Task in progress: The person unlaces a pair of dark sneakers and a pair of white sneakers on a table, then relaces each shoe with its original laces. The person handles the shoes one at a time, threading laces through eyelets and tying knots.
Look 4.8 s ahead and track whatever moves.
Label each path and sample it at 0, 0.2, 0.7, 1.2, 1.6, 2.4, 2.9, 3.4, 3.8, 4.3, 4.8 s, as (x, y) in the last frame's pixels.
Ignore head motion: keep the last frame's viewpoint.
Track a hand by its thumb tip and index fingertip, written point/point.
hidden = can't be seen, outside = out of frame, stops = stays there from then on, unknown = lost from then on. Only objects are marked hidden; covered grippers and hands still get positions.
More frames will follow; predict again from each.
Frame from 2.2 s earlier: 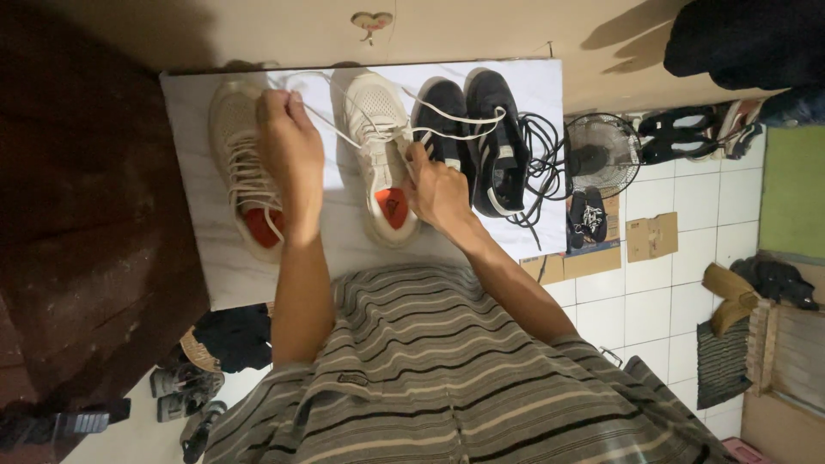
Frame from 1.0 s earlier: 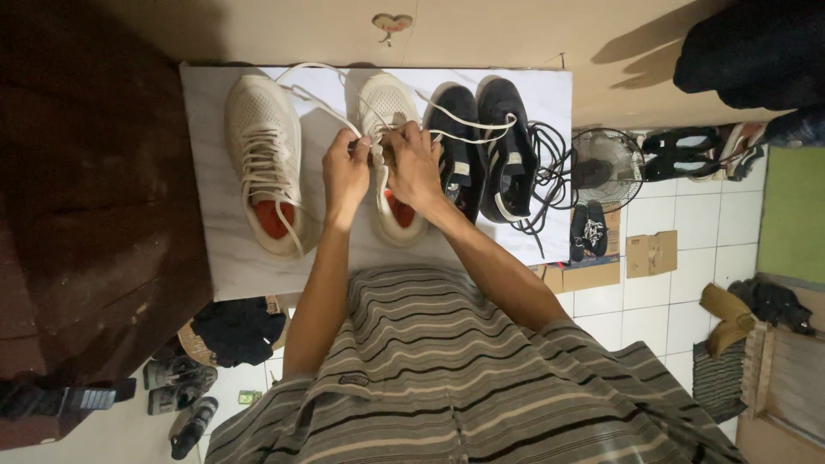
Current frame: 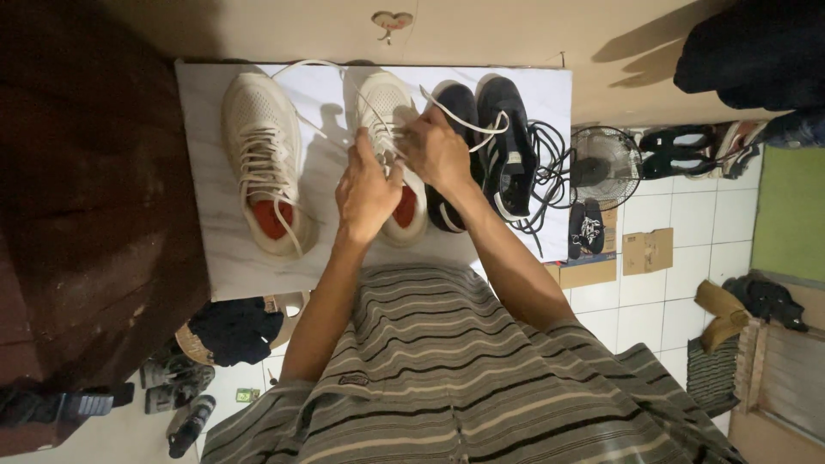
white shoelace: (392, 131) (391, 132) (393, 133) (397, 132) (396, 131) (395, 132) (409, 129) (400, 130) (426, 124) (406, 131) (427, 123)
left hand: (397, 162)/(359, 128) (385, 167)/(362, 132) (380, 176)/(360, 132) (379, 179)/(356, 132) (382, 178)/(357, 132) (382, 178)/(358, 130) (378, 176)/(356, 132) (382, 177)/(361, 132) (377, 175)/(357, 132) stops
right hand: (404, 143)/(405, 131) (400, 145)/(402, 133) (413, 131)/(408, 125) (409, 139)/(413, 117) (412, 125)/(420, 118) (409, 129)/(421, 137) (467, 94)/(469, 94) (412, 137)/(410, 130) (515, 80)/(515, 76) (428, 134)/(420, 123) (517, 82)/(516, 80)

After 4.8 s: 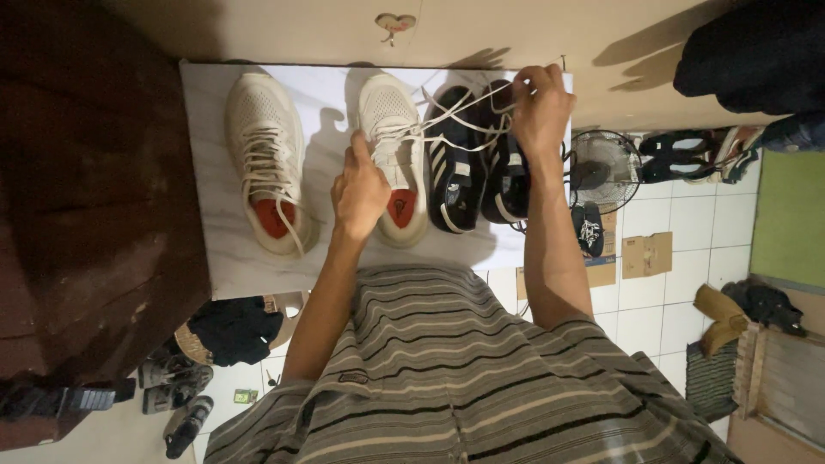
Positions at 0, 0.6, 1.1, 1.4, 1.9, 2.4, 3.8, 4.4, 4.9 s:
white shoelace: (428, 125) (417, 130) (412, 136) (413, 130) (414, 133) (414, 129) (421, 123) (420, 124) (414, 125)
left hand: (377, 172)/(357, 130) (394, 151)/(404, 126) (402, 143)/(398, 137) (402, 149)/(403, 134) (394, 142)/(387, 126) (386, 142)/(379, 139) (374, 117)/(377, 106) (370, 122)/(373, 114) (374, 127)/(364, 126)
right hand: (518, 86)/(516, 83) (437, 125)/(429, 121) (419, 143)/(416, 136) (420, 135)/(419, 131) (436, 133)/(433, 127) (426, 166)/(439, 154) (415, 191)/(420, 164) stops

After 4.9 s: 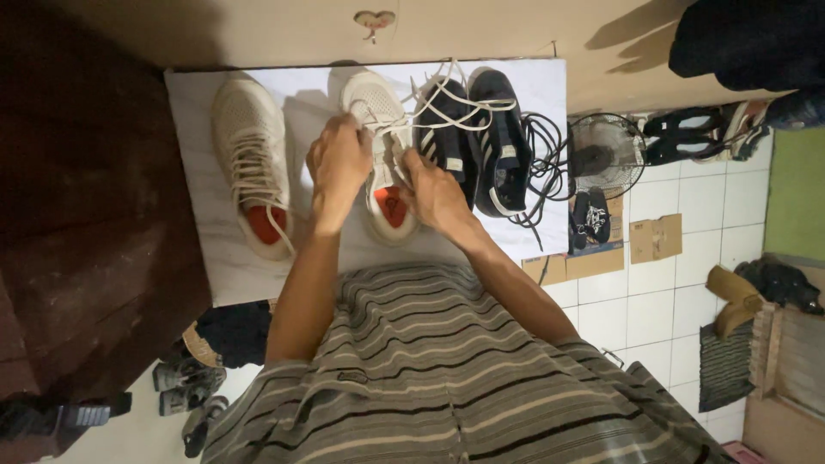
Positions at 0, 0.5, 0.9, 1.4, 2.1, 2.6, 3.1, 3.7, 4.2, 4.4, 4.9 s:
white shoelace: (402, 122) (383, 123) (390, 126) (374, 127) (384, 124) (372, 122) (384, 121) (377, 126) (363, 129) stops
left hand: (361, 127)/(352, 126) (322, 96)/(309, 90) (355, 125)/(350, 124) (320, 106)/(294, 93) (356, 121)/(342, 136) (226, 58)/(231, 50) (358, 120)/(352, 121) (338, 110)/(336, 112) (357, 140)/(357, 131) stops
right hand: (403, 192)/(408, 162) (401, 184)/(409, 166) (403, 190)/(410, 166) (405, 188)/(412, 165) (402, 187)/(411, 166) (404, 184)/(415, 164) (401, 183)/(412, 166) (390, 177)/(408, 164) (376, 142)/(374, 136) stops

